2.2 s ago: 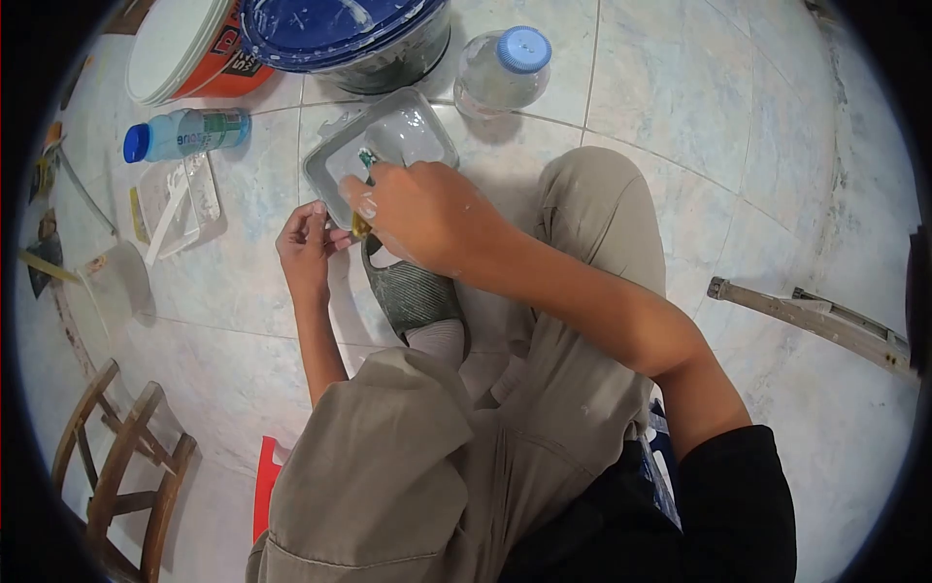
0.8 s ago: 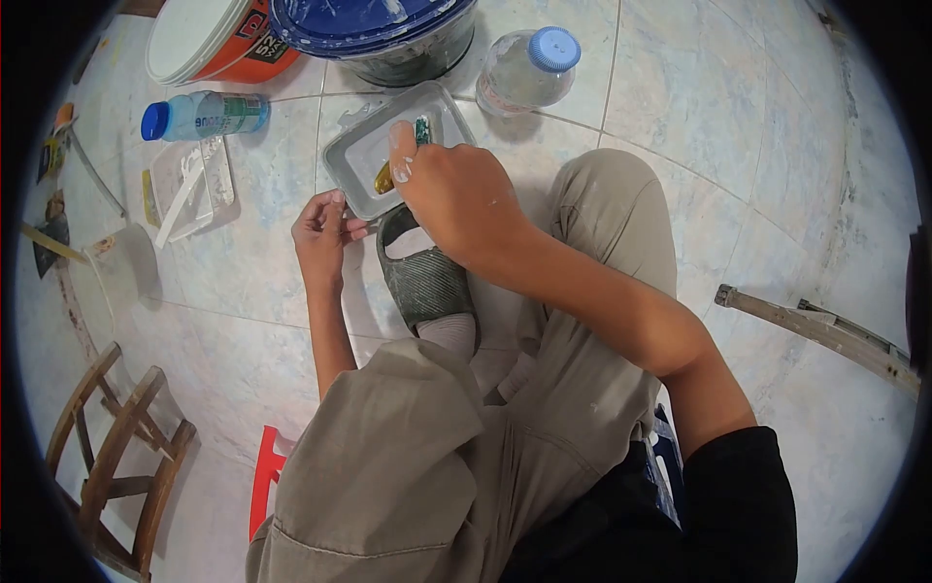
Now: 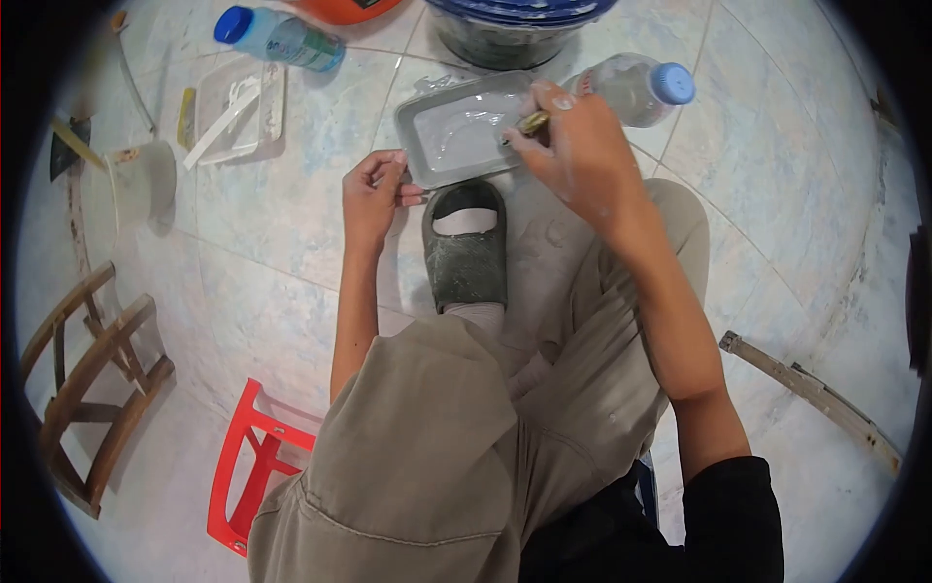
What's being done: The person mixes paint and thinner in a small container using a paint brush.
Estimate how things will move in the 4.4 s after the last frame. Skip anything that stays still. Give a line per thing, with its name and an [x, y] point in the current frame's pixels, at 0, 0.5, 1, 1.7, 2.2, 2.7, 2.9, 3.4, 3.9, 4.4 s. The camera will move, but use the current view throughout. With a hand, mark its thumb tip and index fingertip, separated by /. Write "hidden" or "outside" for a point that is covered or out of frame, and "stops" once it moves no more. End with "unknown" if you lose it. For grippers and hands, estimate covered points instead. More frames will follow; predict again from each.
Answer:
paintbrush with green and yellow handle: [523, 131] [516, 131] [515, 136] [511, 140] [515, 124] [495, 123] [492, 125] [470, 140] [455, 145] [450, 146]
right hand: [515, 132]/[534, 107] [509, 129]/[537, 121] [511, 134]/[533, 122] [505, 141]/[524, 115] [506, 126]/[537, 122] [492, 124]/[514, 121] [490, 128]/[508, 128] [472, 147]/[480, 141] [459, 160]/[460, 146] [460, 162]/[451, 152]

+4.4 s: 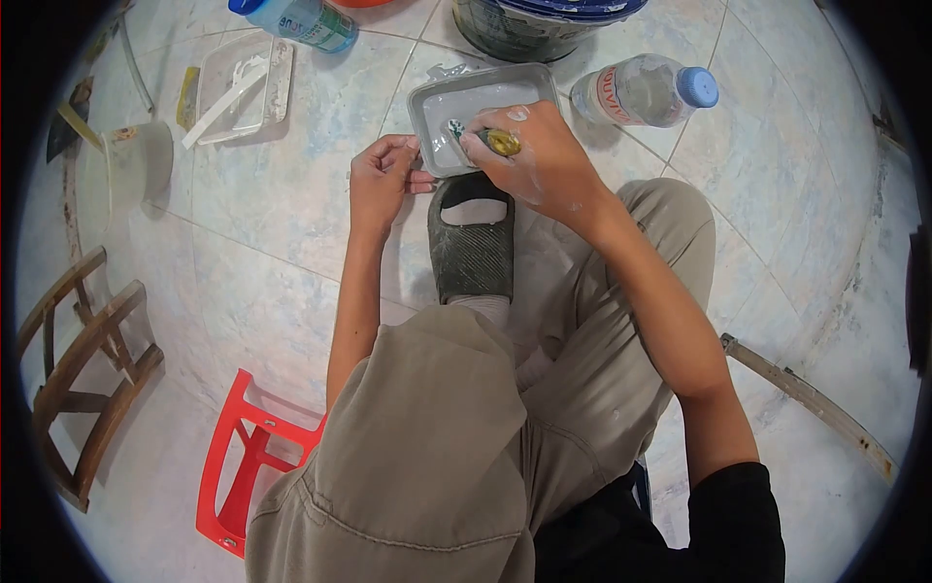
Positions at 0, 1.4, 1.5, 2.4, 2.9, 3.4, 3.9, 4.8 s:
paintbrush with green and yellow handle: [469, 133] [458, 133] [457, 133] [459, 133] [472, 126] [472, 131] [466, 116] [475, 108]
right hand: [478, 150]/[470, 139] [459, 166]/[455, 141] [457, 165]/[454, 139] [456, 156]/[449, 138] [461, 134]/[462, 129] [482, 148]/[471, 121] [472, 132]/[473, 104] [482, 120]/[500, 109]

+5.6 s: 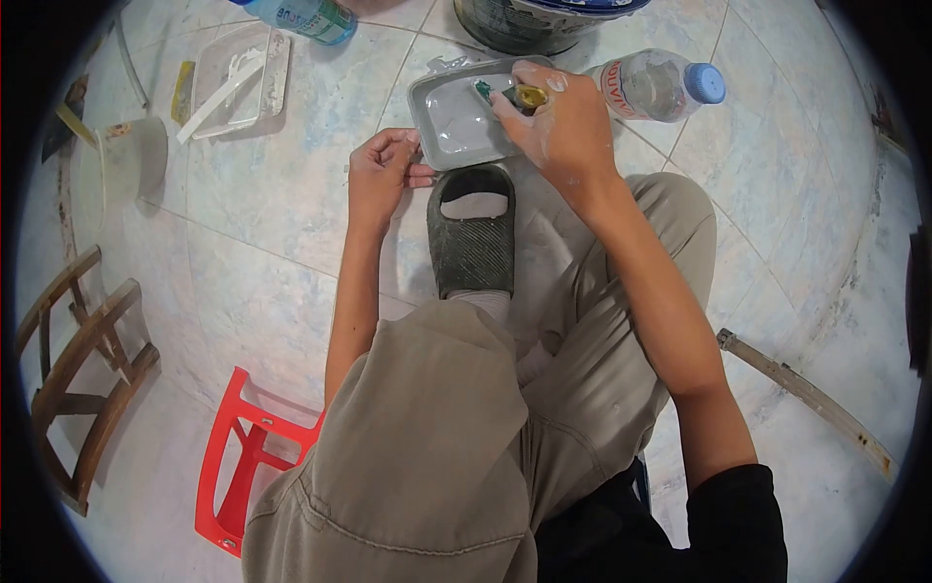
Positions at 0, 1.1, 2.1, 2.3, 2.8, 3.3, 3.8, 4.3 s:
paintbrush with green and yellow handle: [501, 96] [511, 105] [533, 99] [540, 94] [539, 101] [535, 116] [532, 116] [520, 115]
right hand: [499, 95]/[514, 80] [528, 133]/[516, 100] [538, 107]/[553, 81] [540, 95]/[559, 77] [542, 103]/[555, 85] [535, 114]/[551, 110] [530, 108]/[545, 123] [516, 107]/[533, 122]

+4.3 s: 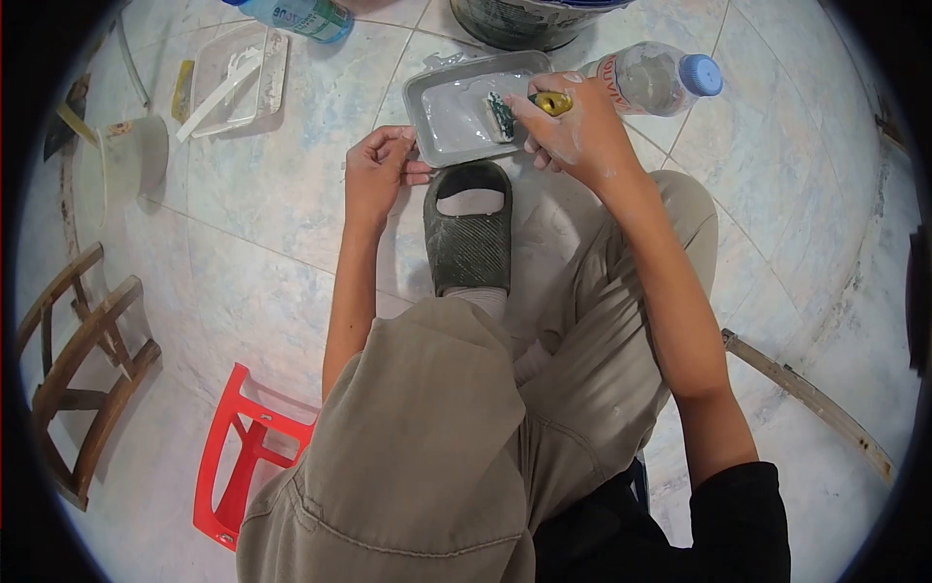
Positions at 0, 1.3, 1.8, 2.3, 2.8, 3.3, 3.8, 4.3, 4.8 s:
paintbrush with green and yellow handle: [514, 111] [529, 95] [538, 100] [491, 114] [512, 101] [536, 90] [518, 109] [528, 101] [523, 126]
right hand: [510, 102]/[528, 117] [525, 83]/[535, 102] [539, 91]/[556, 108] [493, 107]/[501, 109] [511, 96]/[536, 107] [532, 93]/[542, 92] [518, 120]/[531, 115] [532, 107]/[555, 105] [533, 136]/[548, 125]

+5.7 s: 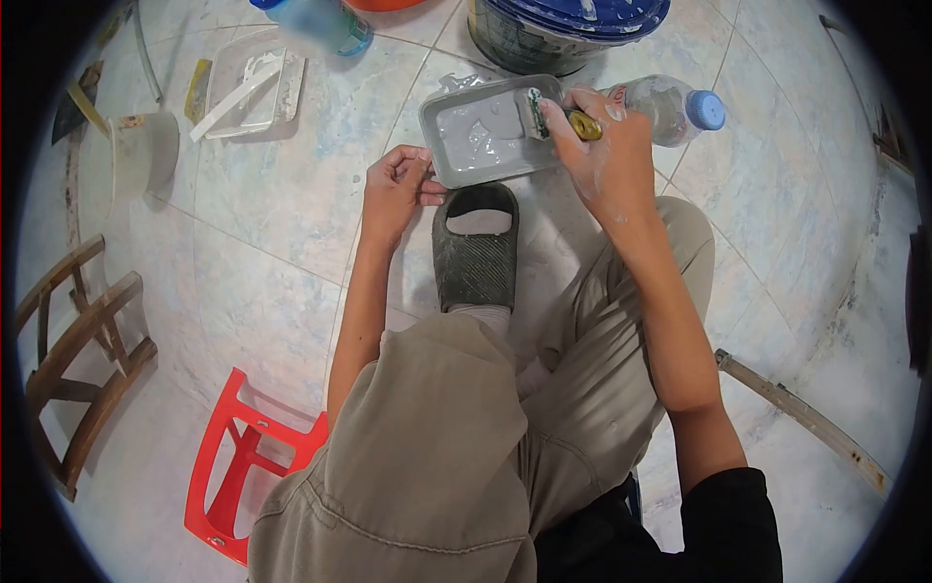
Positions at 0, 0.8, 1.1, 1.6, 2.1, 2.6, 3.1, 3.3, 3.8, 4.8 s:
paintbrush with green and yellow handle: [552, 115] [518, 133] [505, 140] [491, 150] [482, 161] [484, 168] [503, 134] [519, 130] [533, 128] [497, 160]
left hand: [427, 150]/[433, 158] [428, 152]/[433, 158] [429, 151]/[433, 158] [428, 151]/[434, 158] [428, 151]/[434, 157] [428, 152]/[434, 158] [418, 153]/[426, 157] [411, 160]/[420, 163] [409, 155]/[417, 153] [428, 157]/[428, 149]
right hand: [547, 108]/[569, 115] [514, 131]/[533, 137] [503, 142]/[523, 141] [493, 165]/[502, 146] [494, 176]/[500, 159] [495, 188]/[499, 167] [508, 142]/[524, 131] [522, 131]/[542, 124] [539, 126]/[547, 114] [511, 184]/[502, 163]

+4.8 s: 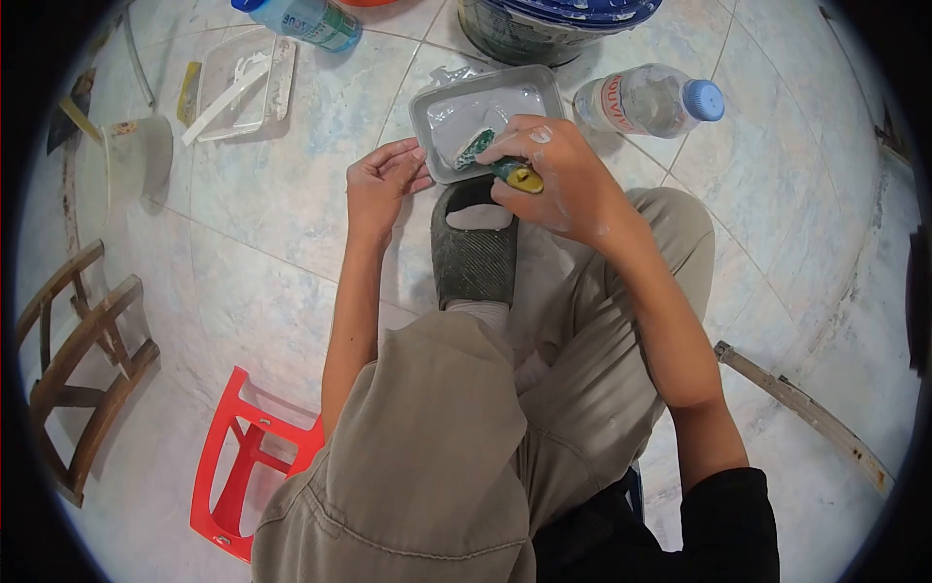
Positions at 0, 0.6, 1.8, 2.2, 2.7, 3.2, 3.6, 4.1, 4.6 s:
paintbrush with green and yellow handle: [488, 154] [526, 143] [537, 116] [557, 111] [538, 114] [528, 131] [536, 125] [533, 126] [531, 143]
right hand: [503, 179]/[493, 158] [547, 174]/[533, 162] [537, 163]/[529, 139] [562, 137]/[565, 105] [530, 127]/[562, 120] [524, 142]/[543, 126] [543, 140]/[543, 119] [554, 152]/[542, 128] [550, 161]/[544, 138]

